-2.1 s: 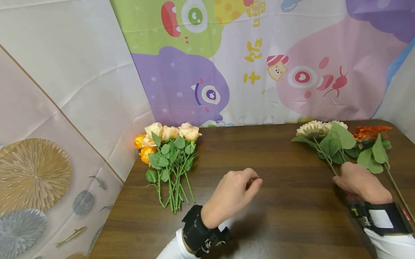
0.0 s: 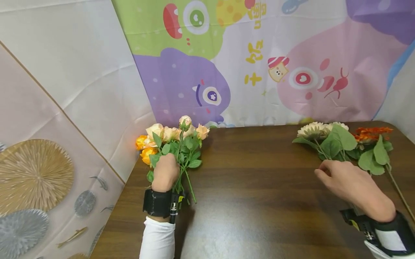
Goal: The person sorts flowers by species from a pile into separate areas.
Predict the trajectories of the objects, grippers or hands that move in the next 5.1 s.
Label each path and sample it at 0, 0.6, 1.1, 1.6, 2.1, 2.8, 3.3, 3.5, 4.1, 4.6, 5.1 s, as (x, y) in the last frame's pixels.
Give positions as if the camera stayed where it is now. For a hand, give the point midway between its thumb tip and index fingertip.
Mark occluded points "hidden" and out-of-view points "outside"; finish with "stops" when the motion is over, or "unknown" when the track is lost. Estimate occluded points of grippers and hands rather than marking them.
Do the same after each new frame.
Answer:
small pale pink rose with brownish stem: (180, 149) (182, 133) (200, 122) (234, 133) (257, 148) (283, 155) (287, 161) (288, 162) stops
peach rose with green stem: (190, 157) (190, 157) (190, 157) (190, 157) (190, 157) (190, 157) (190, 157) (190, 157) (190, 157) (190, 157) (202, 160)
left hand: (176, 164) (181, 155) (200, 151) (235, 165) (257, 179) (226, 159) (223, 158) (216, 156) (177, 160) (181, 171) (181, 173)
right hand: (310, 170) (305, 172) (295, 172) (266, 181) (255, 189) (282, 184) (289, 188) (288, 188) (287, 188) (288, 186) (285, 181)

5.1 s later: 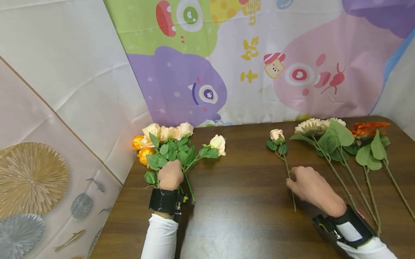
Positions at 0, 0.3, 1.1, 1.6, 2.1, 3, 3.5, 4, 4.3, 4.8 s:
peach rose with green stem: (195, 161) (192, 157) (181, 146) (183, 131) (251, 144) (270, 158) (273, 163) stops
left hand: (179, 172) (179, 173) (175, 165) (185, 150) (243, 170) (243, 167) (242, 166) (220, 157) (188, 158) (188, 174)
right hand: (283, 179) (282, 178) (279, 178) (273, 173) (255, 178) (267, 185) (271, 188) (276, 187) (275, 183) (269, 184)

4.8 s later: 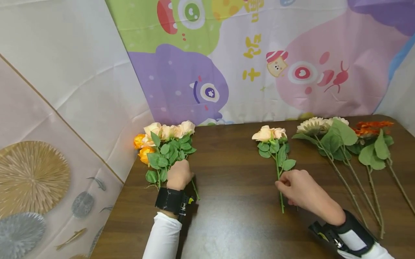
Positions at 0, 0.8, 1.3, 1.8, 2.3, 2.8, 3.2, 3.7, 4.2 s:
peach rose with green stem: (178, 155) (178, 145) (224, 132) (259, 144) (275, 157) (274, 160) stops
left hand: (189, 172) (184, 165) (222, 162) (258, 179) (238, 164) (234, 162) (222, 162) (184, 167) (182, 166)
right hand: (271, 184) (270, 183) (261, 178) (255, 189) (269, 186) (272, 192) (274, 194) (270, 195) (268, 195)

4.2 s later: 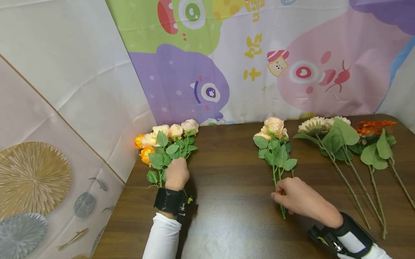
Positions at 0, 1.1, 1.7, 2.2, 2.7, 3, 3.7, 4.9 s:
pale pink rose with long green stem: (185, 155) (218, 131) (247, 146) (257, 159) (263, 167) stops
left hand: (183, 166) (214, 156) (248, 173) (251, 176) (250, 174) (251, 176) (213, 167) (172, 171)
right hand: (270, 195) (260, 188) (252, 191) (254, 196) (265, 195) (263, 195) (263, 191) (261, 189)

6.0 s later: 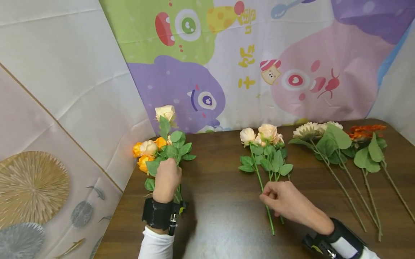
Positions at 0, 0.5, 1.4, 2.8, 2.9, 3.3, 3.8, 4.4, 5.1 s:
peach rose with green stem: (169, 150) (225, 143) (261, 161) (261, 167) stops
peach rose with green stem: (180, 159) (180, 159) (180, 159) (180, 159) (180, 159) (176, 162) (178, 156) (185, 147) (237, 143)
left hand: (176, 169) (223, 169) (243, 172) (179, 175) (179, 176) (178, 177) (179, 173) (186, 165) (237, 173)
right hand: (256, 195) (250, 189) (258, 189) (258, 193) (257, 194) (256, 195) (255, 196) (255, 195) (250, 187)

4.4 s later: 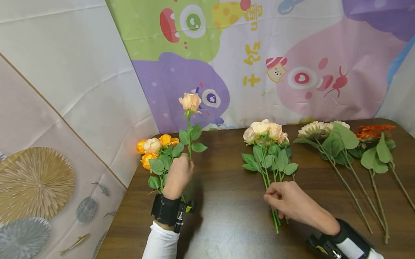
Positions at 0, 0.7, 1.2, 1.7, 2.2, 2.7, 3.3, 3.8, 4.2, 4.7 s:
peach rose with green stem: (189, 145) (242, 142) (259, 150) (272, 154) (273, 161) stops
peach rose with green stem: (166, 165) (166, 165) (166, 165) (166, 165) (166, 165) (166, 165) (166, 165) (166, 162) (166, 158) (183, 143)
left hand: (189, 163) (241, 172) (257, 182) (259, 182) (259, 184) (202, 166) (178, 177) (177, 178) (177, 171) (188, 163)
right hand: (259, 195) (254, 186) (256, 192) (271, 186) (275, 191) (274, 190) (271, 187) (268, 187) (268, 187) (264, 186)

